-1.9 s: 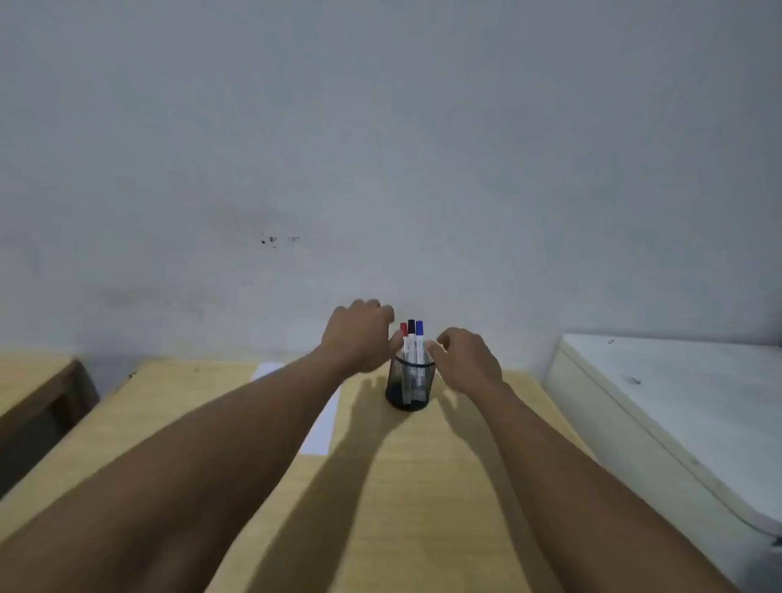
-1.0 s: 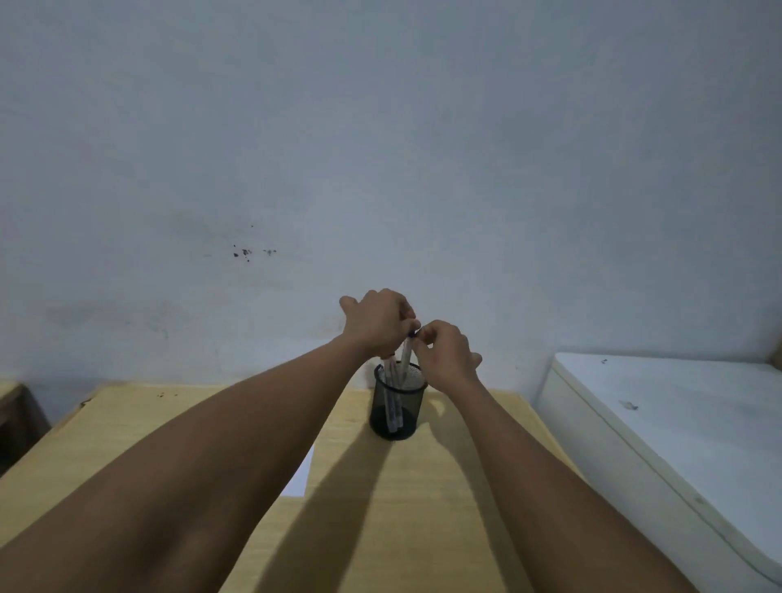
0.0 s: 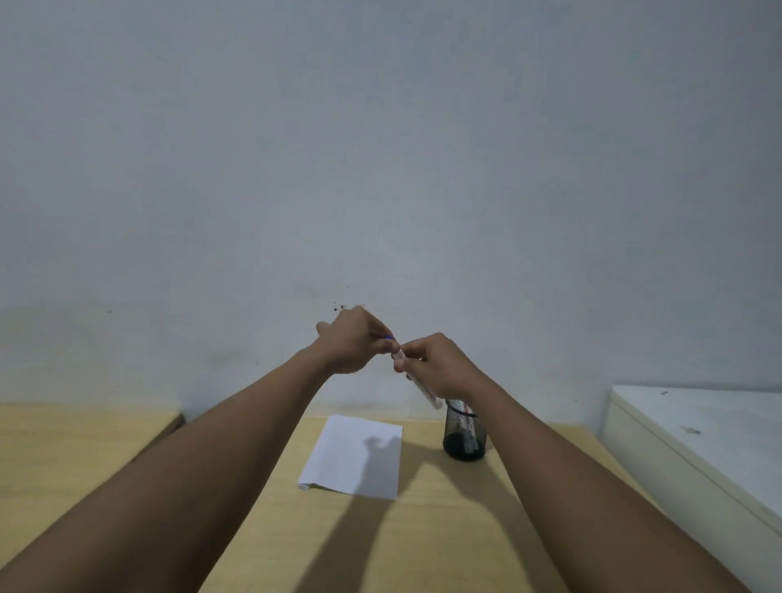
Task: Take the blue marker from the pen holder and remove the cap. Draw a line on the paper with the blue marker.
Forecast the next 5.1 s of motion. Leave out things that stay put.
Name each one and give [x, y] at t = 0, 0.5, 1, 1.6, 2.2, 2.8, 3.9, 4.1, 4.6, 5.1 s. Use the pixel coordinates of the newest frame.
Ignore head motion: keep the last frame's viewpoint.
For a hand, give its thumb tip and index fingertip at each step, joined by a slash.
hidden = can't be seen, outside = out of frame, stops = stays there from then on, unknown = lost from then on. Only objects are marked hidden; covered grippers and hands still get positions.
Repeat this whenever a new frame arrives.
blue marker: [415, 378] [412, 389] [417, 406] [380, 403] [382, 412] [370, 411] [368, 409] [382, 402] [424, 374] [467, 352]
blue marker cap: [389, 341] [369, 372] [352, 399] hidden hidden hidden hidden hidden [366, 408] [419, 370]
left hand: [395, 339]/[395, 349] [386, 348]/[388, 362] [355, 386]/[346, 401] [358, 475]/[354, 488] [344, 462]/[343, 471] [342, 460]/[341, 471] [341, 460]/[339, 469] [339, 458]/[342, 465] [370, 407]/[367, 412] [423, 375]/[422, 370]
right hand: [397, 362]/[393, 372] [393, 372]/[388, 382] [398, 383]/[401, 363] [364, 406]/[363, 394] [361, 419]/[358, 427] [352, 426]/[350, 436] [352, 427]/[351, 439] [361, 416]/[357, 425] [402, 379]/[401, 382] [443, 351]/[437, 363]

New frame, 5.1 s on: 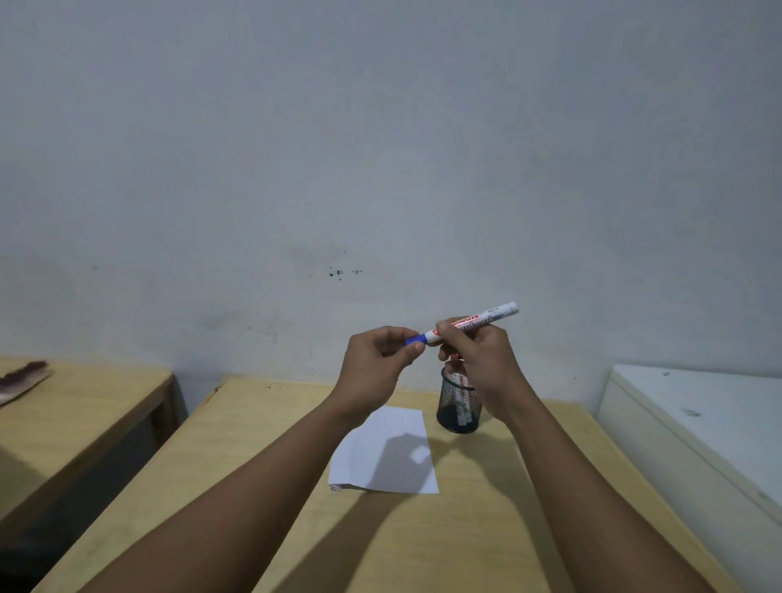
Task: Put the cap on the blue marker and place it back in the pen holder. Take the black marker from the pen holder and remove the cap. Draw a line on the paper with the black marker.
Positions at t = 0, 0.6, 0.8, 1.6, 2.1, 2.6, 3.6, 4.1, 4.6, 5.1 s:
blue marker: [467, 323] [448, 341] [447, 347] [477, 370] [468, 383] stops
black marker: [466, 396] [466, 396] [466, 396] [466, 396] [466, 396] [459, 379] [429, 319] [357, 372] [366, 394] [370, 379]
blue marker cap: [414, 340] [412, 337] [416, 332] [479, 346] [469, 354] stops
black marker cap: [458, 351] [458, 351] [458, 351] [458, 351] [458, 351] [457, 349] [414, 302] [339, 360] [344, 428] hidden
left hand: [419, 345]/[417, 340] [420, 337]/[418, 336] [426, 330]/[421, 329] [363, 441]/[349, 431] [365, 442]/[350, 435] [429, 359]/[415, 355] [417, 291]/[419, 296] [336, 338]/[333, 359] [338, 413]/[335, 434] [338, 418]/[340, 438]
right hand: [441, 321]/[434, 334] [437, 326]/[477, 304] [431, 342]/[434, 336] [476, 353]/[479, 361] [469, 361]/[473, 369] [458, 357]/[461, 358] [424, 323]/[424, 317] [352, 374]/[354, 373] [369, 374]/[358, 369] [350, 390]/[356, 395]

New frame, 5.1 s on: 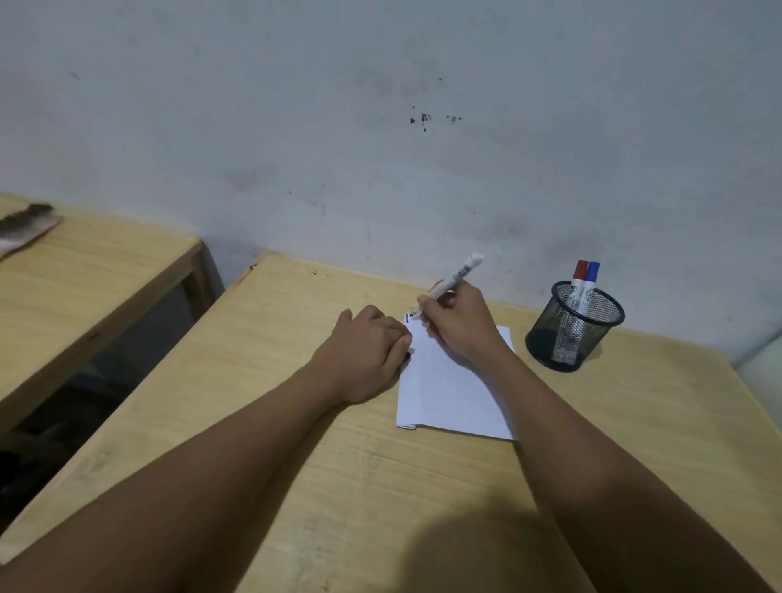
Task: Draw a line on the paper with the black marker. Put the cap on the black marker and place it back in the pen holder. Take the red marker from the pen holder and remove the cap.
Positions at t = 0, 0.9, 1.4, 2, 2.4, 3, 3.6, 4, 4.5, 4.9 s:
black marker: [447, 285] [452, 294] [458, 294] [610, 251] outside outside [685, 261] [626, 284] [586, 323] [586, 323]
red marker: [571, 308] [571, 308] [571, 308] [571, 308] [571, 308] [571, 308] [571, 308] [571, 308] [569, 308] [601, 249]
black marker cap: hidden hidden hidden [480, 264] [646, 220] [690, 226] [680, 210] [633, 250] [600, 271] [600, 271]
red marker cap: [580, 269] [580, 269] [580, 269] [580, 269] [580, 269] [580, 269] [580, 269] [580, 269] [578, 270] [592, 201]
left hand: [403, 334]/[401, 353] [403, 335]/[400, 359] [403, 334]/[399, 358] [479, 264]/[472, 264] [651, 221]/[640, 223] [691, 237]/[675, 223] [693, 205]/[671, 188] [598, 266]/[572, 249] [580, 278]/[576, 254] [608, 211]/[606, 202]
right hand: [420, 297]/[427, 304] [424, 302]/[421, 315] [430, 306]/[429, 318] [566, 246]/[563, 246] [744, 204]/[708, 212] [774, 185]/[710, 224] [670, 236]/[665, 245] [624, 271]/[653, 215] [611, 278]/[600, 243] [629, 249]/[635, 215]

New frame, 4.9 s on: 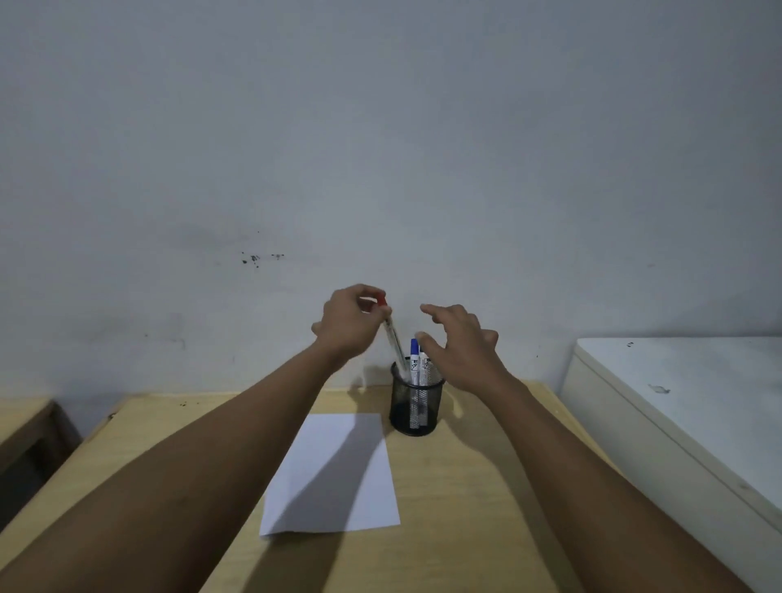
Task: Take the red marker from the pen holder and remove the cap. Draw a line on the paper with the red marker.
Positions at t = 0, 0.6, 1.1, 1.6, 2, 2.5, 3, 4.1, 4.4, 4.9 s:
red marker: [392, 335] [369, 273] [384, 287] [385, 289] [370, 298] [342, 331] [324, 383] [332, 395] stops
red marker cap: [381, 301] [358, 306] [329, 311] [329, 308] hidden hidden hidden hidden hidden hidden
left hand: [394, 305]/[392, 299] [324, 288]/[317, 299] [327, 299]/[311, 336] [335, 306]/[330, 296] [311, 313]/[320, 314] [266, 404]/[270, 410] [278, 456]/[285, 453] stops
right hand: [420, 328]/[422, 302] [357, 271]/[359, 280] [337, 287]/[341, 294] [340, 287]/[344, 293] [329, 300]/[329, 302] [306, 337]/[310, 340] [293, 398]/[300, 403] [304, 408]/[306, 412] [304, 409]/[306, 413] [306, 415]/[309, 418]

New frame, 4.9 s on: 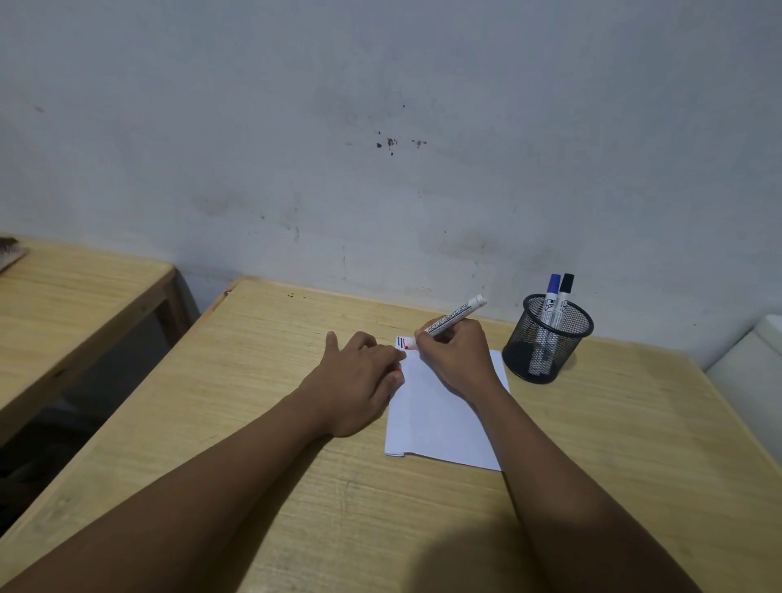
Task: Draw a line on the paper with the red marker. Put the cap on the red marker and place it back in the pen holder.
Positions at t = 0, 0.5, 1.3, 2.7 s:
red marker: [450, 320] [523, 272] outside [590, 272]
red marker cap: hidden [410, 322] [628, 217] [606, 233]
left hand: [397, 369]/[397, 372] [411, 326]/[414, 326] [632, 226]/[626, 214] [548, 333]/[545, 305]
right hand: [418, 334]/[419, 337] [486, 266]/[480, 270] [716, 178]/[673, 213] [596, 263]/[612, 208]

